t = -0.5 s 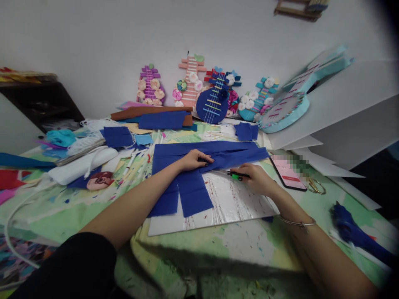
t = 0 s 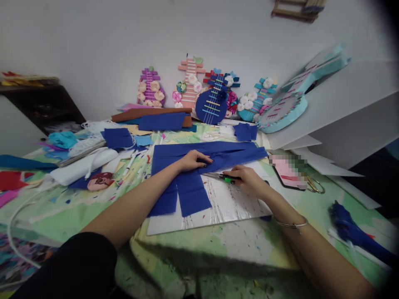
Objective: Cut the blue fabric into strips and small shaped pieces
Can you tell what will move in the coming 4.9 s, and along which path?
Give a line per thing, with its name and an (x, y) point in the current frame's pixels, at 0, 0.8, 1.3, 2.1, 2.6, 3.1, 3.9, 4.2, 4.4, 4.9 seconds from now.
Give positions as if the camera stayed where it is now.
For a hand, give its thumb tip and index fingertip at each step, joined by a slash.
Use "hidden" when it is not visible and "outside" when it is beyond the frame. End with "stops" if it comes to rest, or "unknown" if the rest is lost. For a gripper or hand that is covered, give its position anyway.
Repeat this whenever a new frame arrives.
green utility knife: (228, 179) (228, 179) (229, 180) (245, 166) (244, 167) (245, 173) (240, 173) stops
small blue fabric piece: hidden hidden hidden hidden hidden hidden hidden (201, 156) (202, 155) (181, 151)
left hand: (206, 167)/(213, 163) (206, 167)/(213, 163) (206, 167)/(213, 163) (207, 178)/(215, 165) (204, 165)/(208, 164) (204, 165)/(205, 164) (204, 159)/(203, 160) (198, 157)/(199, 147) (197, 153)/(198, 146) unknown
right hand: (237, 180)/(221, 174) (237, 181)/(221, 176) (238, 181)/(222, 177) (249, 168)/(240, 161) (248, 170)/(240, 166) (242, 176)/(236, 157) (241, 177)/(233, 162) (241, 177)/(232, 154) (240, 176)/(232, 153) (240, 176)/(232, 158)

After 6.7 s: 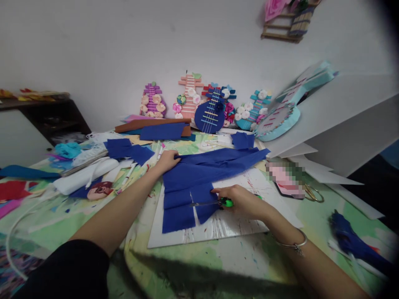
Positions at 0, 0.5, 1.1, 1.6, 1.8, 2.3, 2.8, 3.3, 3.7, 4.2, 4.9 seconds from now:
green utility knife: (228, 203) (245, 180) (236, 175) (230, 184) (229, 184) (228, 183) (228, 182) (228, 183) stops
left hand: (180, 159)/(179, 159) (191, 157)/(191, 156) (196, 166)/(194, 161) (192, 167)/(190, 166) (191, 169)/(190, 168) (187, 172)/(189, 171) (186, 172)/(189, 169) (199, 179)/(206, 181) stops
right hand: (226, 206)/(218, 207) (232, 187)/(233, 185) (239, 183)/(232, 170) (238, 187)/(226, 179) (237, 186)/(224, 180) (238, 182)/(220, 178) (239, 182)/(221, 177) (238, 182)/(220, 178) (238, 184)/(222, 180) (243, 185)/(224, 181) (242, 185)/(223, 180)

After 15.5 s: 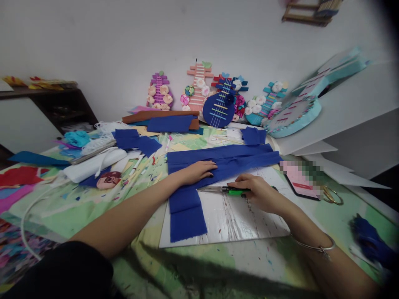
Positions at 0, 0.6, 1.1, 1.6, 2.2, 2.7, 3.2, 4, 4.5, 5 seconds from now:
green utility knife: (235, 192) (251, 175) (254, 175) (248, 179) (251, 176) (263, 173) (271, 170) (277, 165) (265, 166) (271, 163)
large blue fabric sheet: (209, 165) (214, 167) (214, 167) (214, 167) (218, 169) (219, 168) (223, 177) (229, 173) (224, 172) (224, 172)
small blue fabric piece: hidden (206, 175) (184, 148) (148, 145) stops
left hand: (213, 175)/(219, 169) (208, 182)/(208, 183) (172, 138)/(171, 139) (139, 135)/(141, 131) (187, 158)/(185, 157) (188, 151)/(189, 150) (190, 156)/(190, 154) (192, 174)/(208, 152) (194, 176)/(207, 166) (202, 168)/(204, 170)
right hand: (249, 192)/(226, 186) (256, 180)/(247, 174) (246, 179)/(244, 168) (243, 181)/(239, 164) (248, 179)/(249, 167) (258, 176)/(258, 180) (261, 175)/(257, 174) (260, 167)/(259, 158) (255, 171)/(254, 166) (260, 166)/(261, 152)

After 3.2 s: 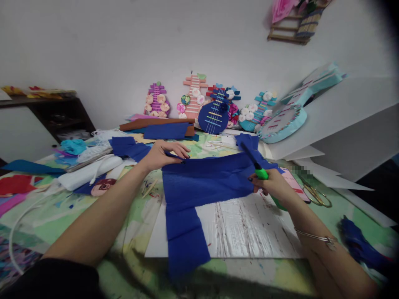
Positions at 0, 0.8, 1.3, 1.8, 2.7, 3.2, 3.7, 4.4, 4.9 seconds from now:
green utility knife: (262, 174) (267, 169) (257, 171) (262, 168) (269, 155) (272, 149) (266, 157) (261, 163) (264, 163)
large blue fabric sheet: (209, 182) (215, 178) (213, 178) (212, 177) (213, 167) (214, 166) (208, 167) (204, 169) (209, 176)
left hand: (184, 162)/(183, 160) (185, 180)/(201, 158) (188, 182)/(201, 172) (196, 173)/(198, 176) (202, 185)/(207, 165) (190, 174)/(192, 174) (189, 177)/(189, 174) (188, 166)/(186, 168) (194, 174)/(193, 175)
right hand: (253, 180)/(249, 179) (251, 172)/(251, 163) (247, 176)/(247, 171) (251, 171)/(253, 158) unknown

